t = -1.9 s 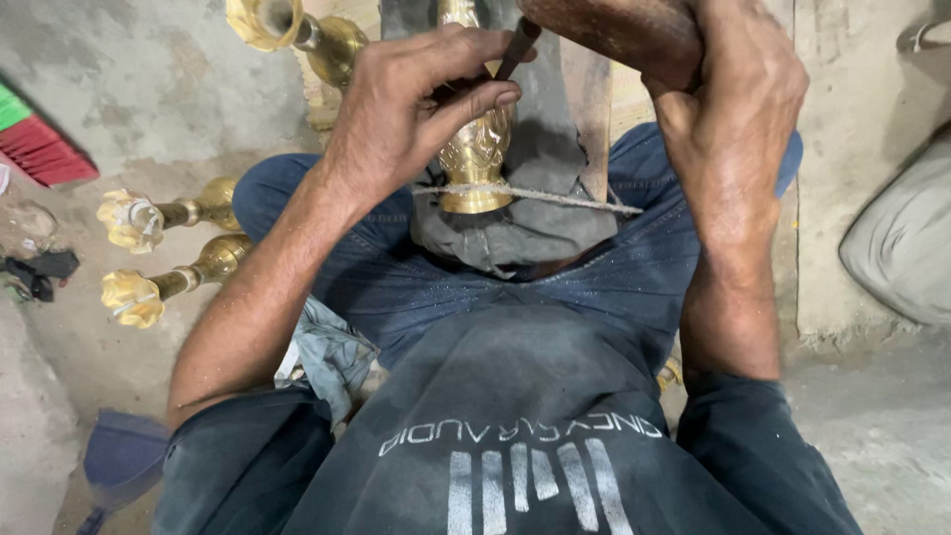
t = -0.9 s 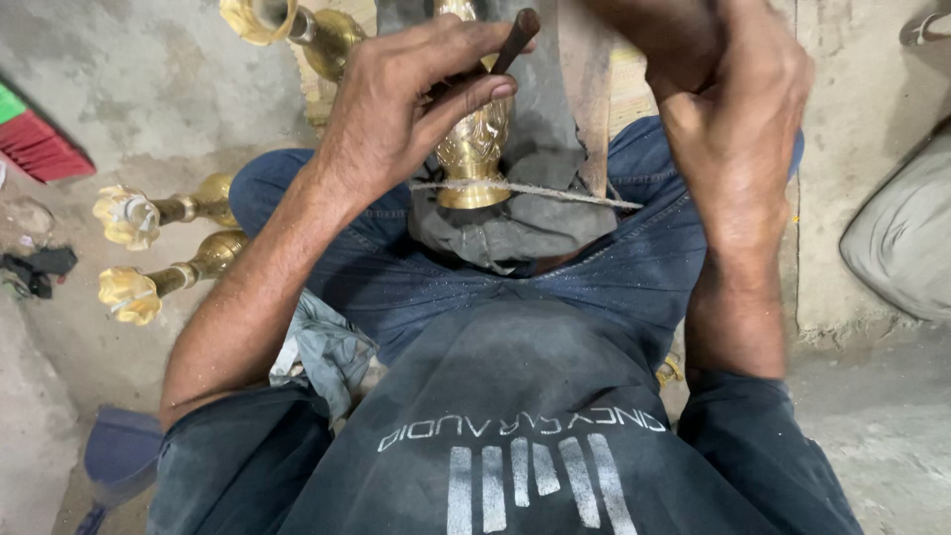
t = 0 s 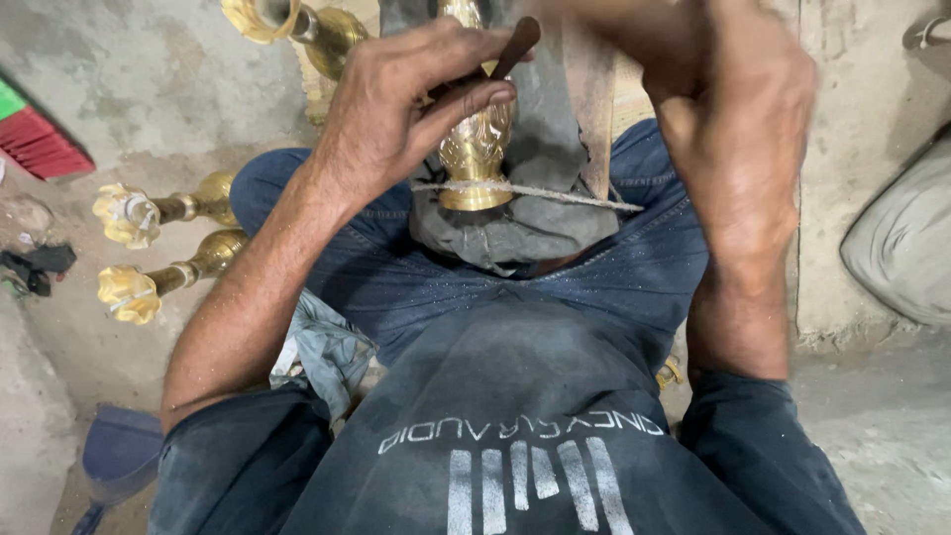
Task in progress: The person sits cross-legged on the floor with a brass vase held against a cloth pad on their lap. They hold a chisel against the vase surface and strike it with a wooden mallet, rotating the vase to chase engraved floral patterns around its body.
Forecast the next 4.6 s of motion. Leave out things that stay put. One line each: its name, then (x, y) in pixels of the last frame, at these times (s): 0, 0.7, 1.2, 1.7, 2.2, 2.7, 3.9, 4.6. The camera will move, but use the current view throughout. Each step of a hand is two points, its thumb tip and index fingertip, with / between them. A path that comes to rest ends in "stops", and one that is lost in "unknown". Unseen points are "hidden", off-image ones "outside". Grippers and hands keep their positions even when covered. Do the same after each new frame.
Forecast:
wooden mallet: (632, 24) (608, 34) (624, 34) (616, 35) (638, 28) (655, 34) (667, 34) (624, 35)
right hand: (683, 60)/(695, 9) (704, 73)/(699, 0) (687, 62)/(693, 3) (671, 58)/(709, 17) (673, 54)/(698, 22) (681, 77)/(684, 18) (681, 78)/(690, 12) (685, 68)/(686, 1)

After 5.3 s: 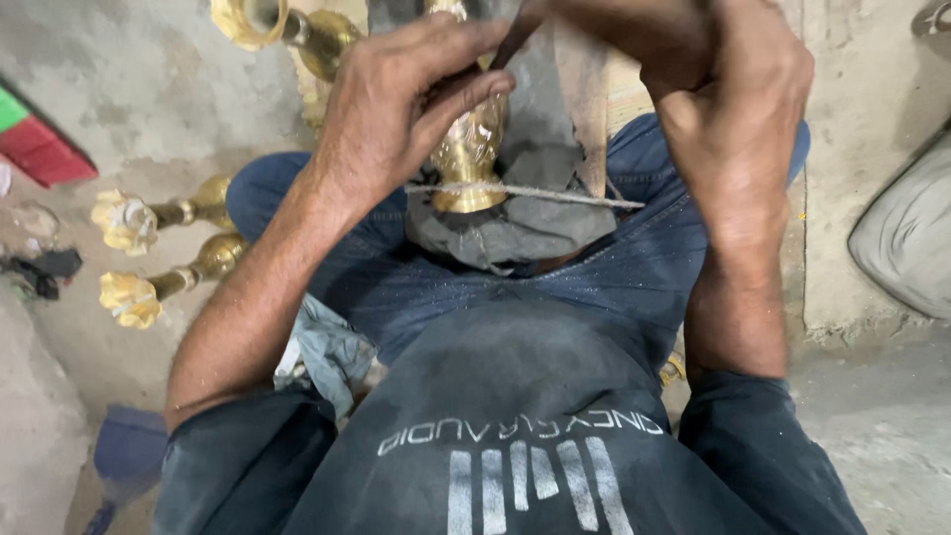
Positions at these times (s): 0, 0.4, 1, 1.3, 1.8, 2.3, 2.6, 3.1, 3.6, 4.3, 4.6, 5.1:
dark metal chisel: (510, 45) (507, 44) (509, 46) (508, 46) (506, 48) (507, 51) (505, 61) (368, 65) (425, 105) (463, 49) (461, 58) (445, 55)
wooden mallet: (636, 27) (629, 25) (638, 29) (671, 33) (681, 30) (678, 28) (619, 31) (541, 23) (514, 23) (543, 6) outside outside
engraved brass vase: (467, 131) (467, 131) (467, 131) (467, 131) (467, 131) (467, 131) (467, 131) (467, 131) (449, 96) (464, 114) stops
left hand: (503, 90)/(502, 31) (500, 91)/(499, 38) (496, 95)/(497, 44) (500, 95)/(502, 40) (494, 94)/(500, 40) (494, 99)/(496, 48) (491, 104)/(493, 57) (385, 78)/(389, 57) (443, 124)/(428, 95) (486, 86)/(461, 32) (486, 91)/(454, 44) (466, 89)/(445, 84)
right hand: (675, 61)/(694, 19) (678, 65)/(689, 14) (677, 69)/(686, 23) (674, 58)/(687, 8) (662, 50)/(705, 50) (681, 65)/(688, 17) (709, 67)/outside (513, 109)/(565, 37) (492, 142)/(521, 28) (517, 84)/(543, 1) (620, 45)/outside outside

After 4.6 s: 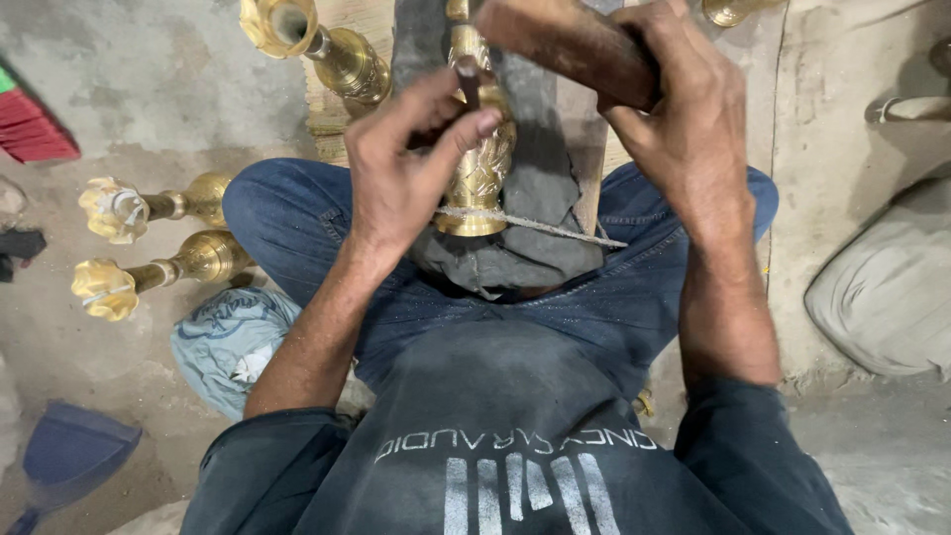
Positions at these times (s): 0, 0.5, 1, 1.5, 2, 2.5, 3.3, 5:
dark metal chisel: (471, 89) (454, 84) (471, 79) (474, 87) (455, 75) (466, 79) (428, 69) (481, 59)
wooden mallet: (576, 48) (543, 28) (645, 26) (561, 36) (573, 37) (631, 30) (585, 41) hidden
left hand: (491, 122)/(466, 76) (470, 117)/(450, 110) (487, 113)/(463, 67) (491, 115)/(470, 77) (471, 98)/(459, 59) (481, 112)/(469, 64) (441, 85)/(440, 72) (495, 98)/(483, 59)
right hand: (617, 96)/(629, 33) (639, 55)/(654, 12) (659, 41)/(672, 14) (660, 58)/(678, 29) (679, 64)/(689, 26) (670, 66)/(683, 40) (545, 106)/(577, 6) unknown

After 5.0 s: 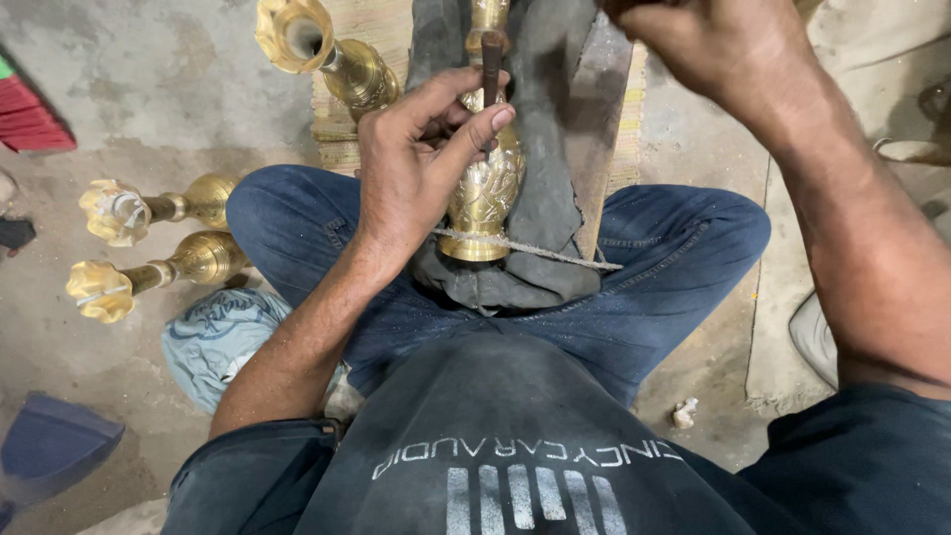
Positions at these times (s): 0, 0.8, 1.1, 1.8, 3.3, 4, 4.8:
dark metal chisel: (490, 80) (492, 81) (494, 82) (497, 84) (495, 74) (499, 95) (504, 96)
wooden mallet: hidden (561, 18) (620, 15) (586, 27) hidden (599, 20) (661, 30)

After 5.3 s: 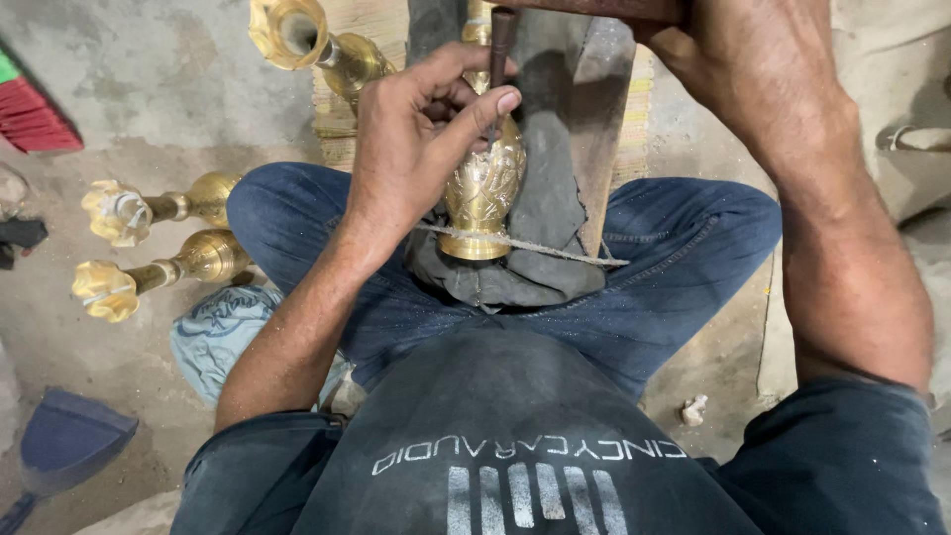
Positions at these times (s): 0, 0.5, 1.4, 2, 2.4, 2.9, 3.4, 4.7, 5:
dark metal chisel: (499, 62) (504, 64) (497, 63) (499, 67) (501, 65) (505, 64) (472, 69) (476, 111) (537, 125)
wooden mallet: (602, 7) (629, 13) (612, 18) (600, 21) (610, 25) (625, 18) (634, 19) (580, 53) (617, 73)
engraved brass vase: (486, 159) (486, 159) (486, 159) (486, 159) (486, 159) (486, 159) (486, 159) (492, 140) (481, 99)
left hand: (510, 98)/(511, 64) (512, 105)/(508, 64) (503, 106)/(507, 64) (505, 104)/(509, 59) (511, 99)/(518, 52) (507, 104)/(514, 59) (468, 84)/(467, 45) (494, 140)/(478, 93) (521, 163)/(532, 124)
right hand: (651, 25)/(666, 4) (639, 31)/(656, 10) (645, 6)/(662, 9) (634, 41)/(638, 35) (645, 46)/(636, 32) (654, 33)/(660, 20) (619, 64)/(657, 13) (544, 108)/(578, 59) (624, 122)/(649, 72)

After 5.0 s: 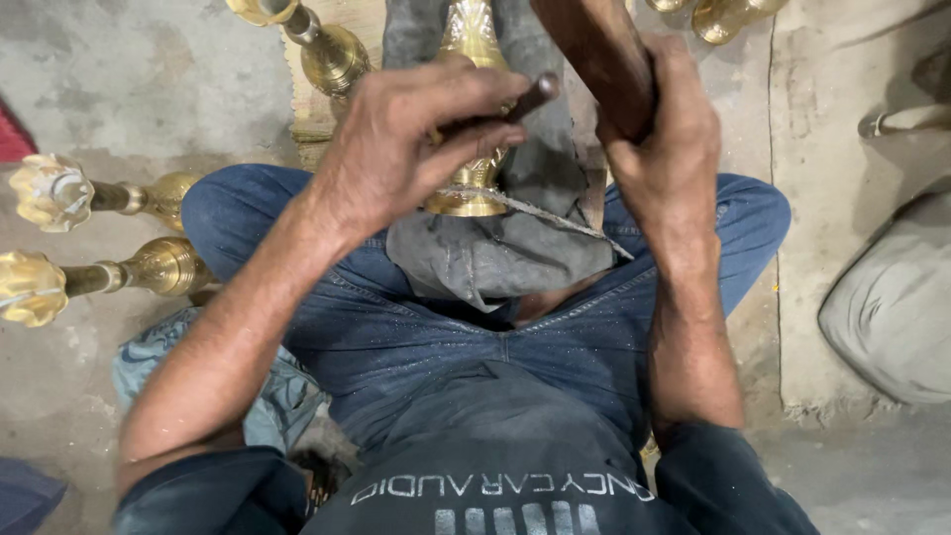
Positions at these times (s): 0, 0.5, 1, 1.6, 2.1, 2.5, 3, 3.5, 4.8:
wooden mallet: (602, 56) (636, 76) (634, 94) (708, 107) (660, 97) (635, 102) (640, 89) (686, 86) (644, 86)
left hand: (511, 145)/(521, 99) (525, 138)/(530, 80) (526, 145)/(535, 92) (527, 146)/(531, 91) (520, 150)/(533, 97) (517, 152)/(529, 99) (522, 145)/(530, 89) stops
right hand: (613, 109)/(635, 49) (658, 120)/(681, 90) (648, 110)/(689, 109) (674, 131)/(709, 98) (685, 131)/(710, 111) (668, 133)/(706, 106) (670, 113)/(710, 97) (669, 122)/(709, 99) (674, 124)/(710, 97)

